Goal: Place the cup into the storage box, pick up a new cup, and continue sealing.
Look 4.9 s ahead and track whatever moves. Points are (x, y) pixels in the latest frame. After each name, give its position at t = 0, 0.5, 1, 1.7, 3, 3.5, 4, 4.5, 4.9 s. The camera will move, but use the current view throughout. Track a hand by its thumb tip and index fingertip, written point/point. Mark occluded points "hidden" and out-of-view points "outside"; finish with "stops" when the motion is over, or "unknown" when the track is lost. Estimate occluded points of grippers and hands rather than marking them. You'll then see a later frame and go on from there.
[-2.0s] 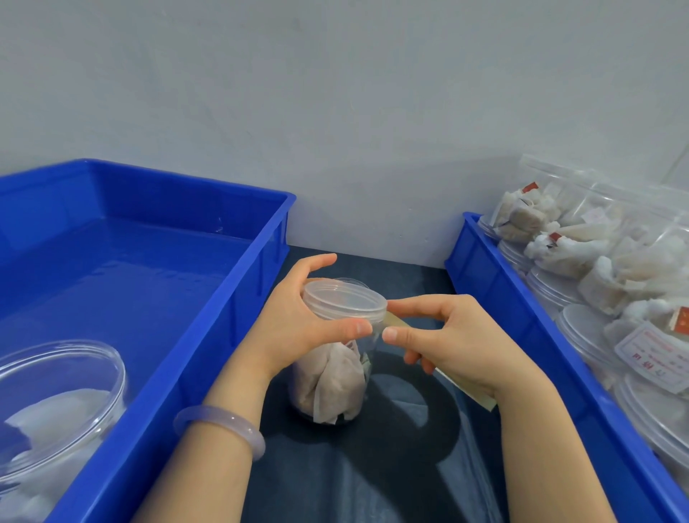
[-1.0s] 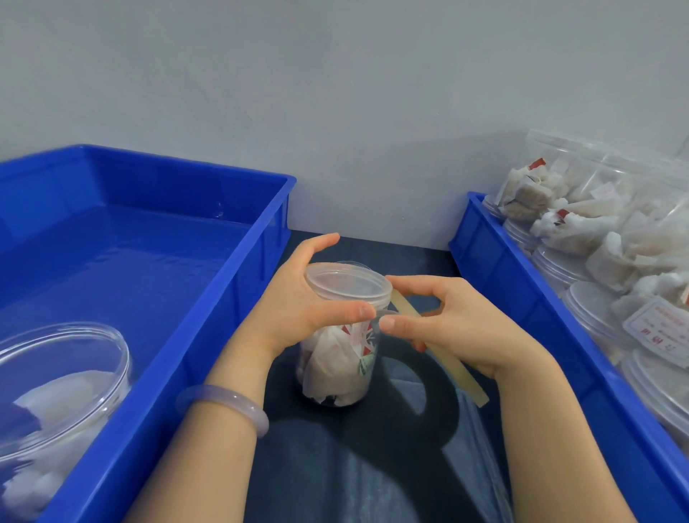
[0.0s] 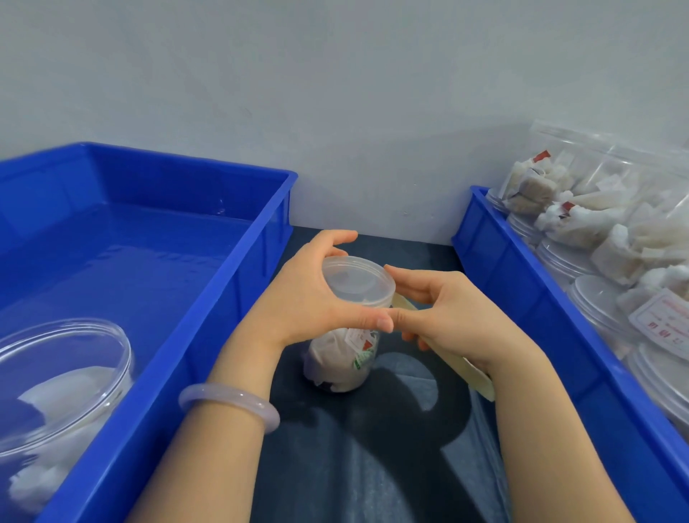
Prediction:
clear lidded plastic cup of tea bags: (346, 329) (347, 329) (349, 340) (351, 345) (344, 355) (346, 353) (341, 352) stops
yellowish roll of clear tape: (447, 352) (447, 352) (456, 353) (448, 349) (438, 364) (448, 367) (442, 347) (433, 328) (430, 319)
left hand: (395, 327)/(364, 226) (403, 343)/(380, 237) (388, 334)/(375, 240) (385, 333)/(376, 248) (400, 358)/(395, 283) (396, 346)/(396, 288) (398, 359)/(388, 286) (412, 366)/(401, 294) (402, 357)/(396, 279)
right hand: (375, 314)/(388, 266) (374, 328)/(389, 272) (373, 342)/(371, 272) (372, 326)/(368, 276) (382, 360)/(374, 294) (389, 357)/(394, 313) (391, 343)/(379, 294) (384, 344)/(377, 269) (389, 343)/(381, 265)

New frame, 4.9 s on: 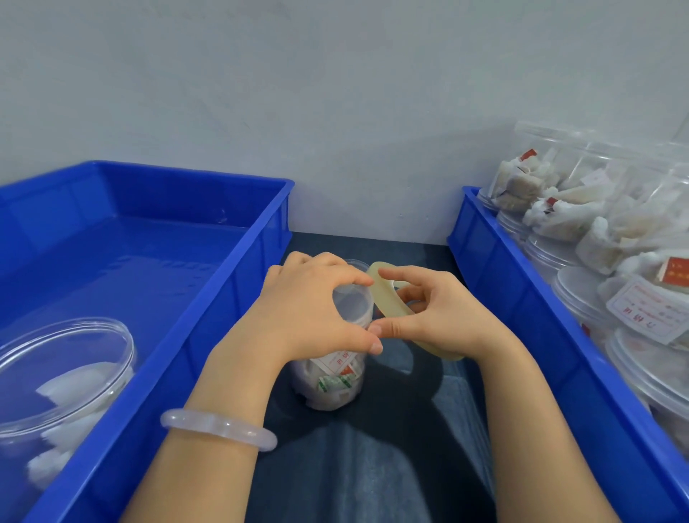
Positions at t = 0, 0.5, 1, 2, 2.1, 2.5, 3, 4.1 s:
clear lidded plastic cup of tea bags: (331, 350) (333, 350) (330, 349) (328, 353) (325, 352) (318, 351) stops
yellowish roll of clear tape: (415, 313) (416, 312) (410, 321) (414, 318) (410, 320) (409, 320) (403, 330) (402, 331)
left hand: (388, 348)/(383, 277) (375, 349)/(383, 283) (394, 342)/(367, 250) (387, 336)/(373, 272) (384, 339)/(369, 275) (363, 336)/(365, 283) (378, 344)/(374, 282) (380, 343)/(368, 294)
right hand: (372, 334)/(370, 264) (368, 332)/(371, 266) (361, 327)/(365, 269) (365, 331)/(365, 268) (362, 332)/(358, 271) (354, 326)/(356, 272) (348, 330)/(354, 279) (345, 325)/(350, 279)

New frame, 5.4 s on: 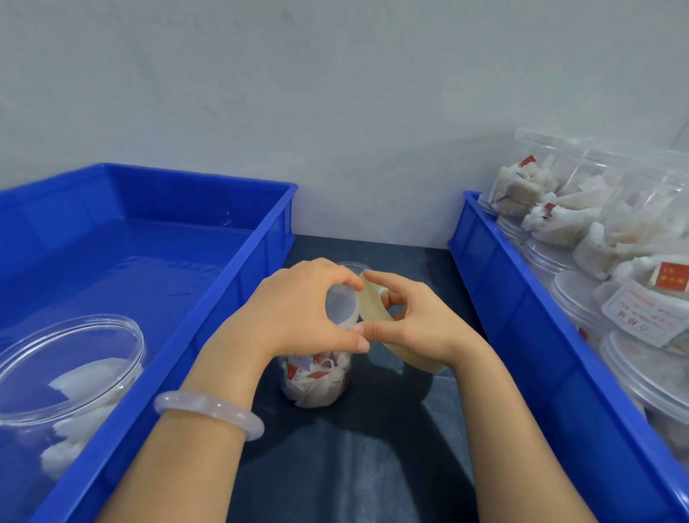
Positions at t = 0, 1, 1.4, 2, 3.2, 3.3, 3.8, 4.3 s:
clear lidded plastic cup of tea bags: (320, 347) (317, 349) (323, 347) (330, 338) (327, 313) (325, 314) (341, 326) (344, 322)
yellowish roll of clear tape: (399, 324) (397, 336) (412, 298) (434, 308) (442, 388) stops
left hand: (378, 345)/(371, 281) (365, 333)/(368, 288) (359, 324)/(356, 290) (359, 308)/(359, 280) (282, 254)/(310, 257) (286, 255)/(312, 263) (320, 227)/(343, 247) (308, 244)/(331, 247)
right hand: (348, 329)/(359, 266) (350, 341)/(356, 274) (343, 328)/(369, 252) (371, 323)/(385, 272) (343, 308)/(347, 276) (334, 301)/(344, 276) (384, 248)/(344, 266) (386, 248)/(358, 254)

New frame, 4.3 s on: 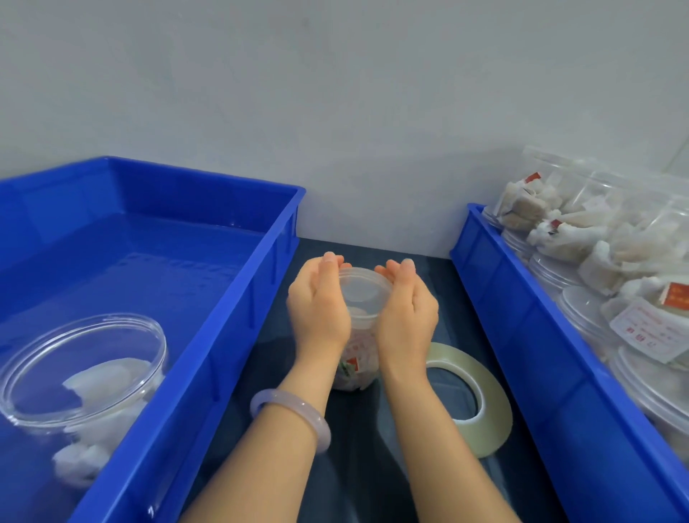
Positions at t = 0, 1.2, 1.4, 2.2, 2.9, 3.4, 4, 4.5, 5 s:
clear lidded plastic cup of tea bags: (360, 329) (359, 339) (361, 345) (361, 348) (366, 353) outside outside hidden hidden
left hand: (328, 250)/(348, 254) (355, 276)/(358, 267) (340, 292)/(363, 296) (351, 284)/(364, 276) (349, 283)/(369, 280) outside outside outside outside
right hand: (403, 258)/(375, 262) (380, 287)/(383, 264) (381, 301)/(378, 283) (393, 290)/(372, 281) (404, 298)/(390, 278) outside outside outside outside

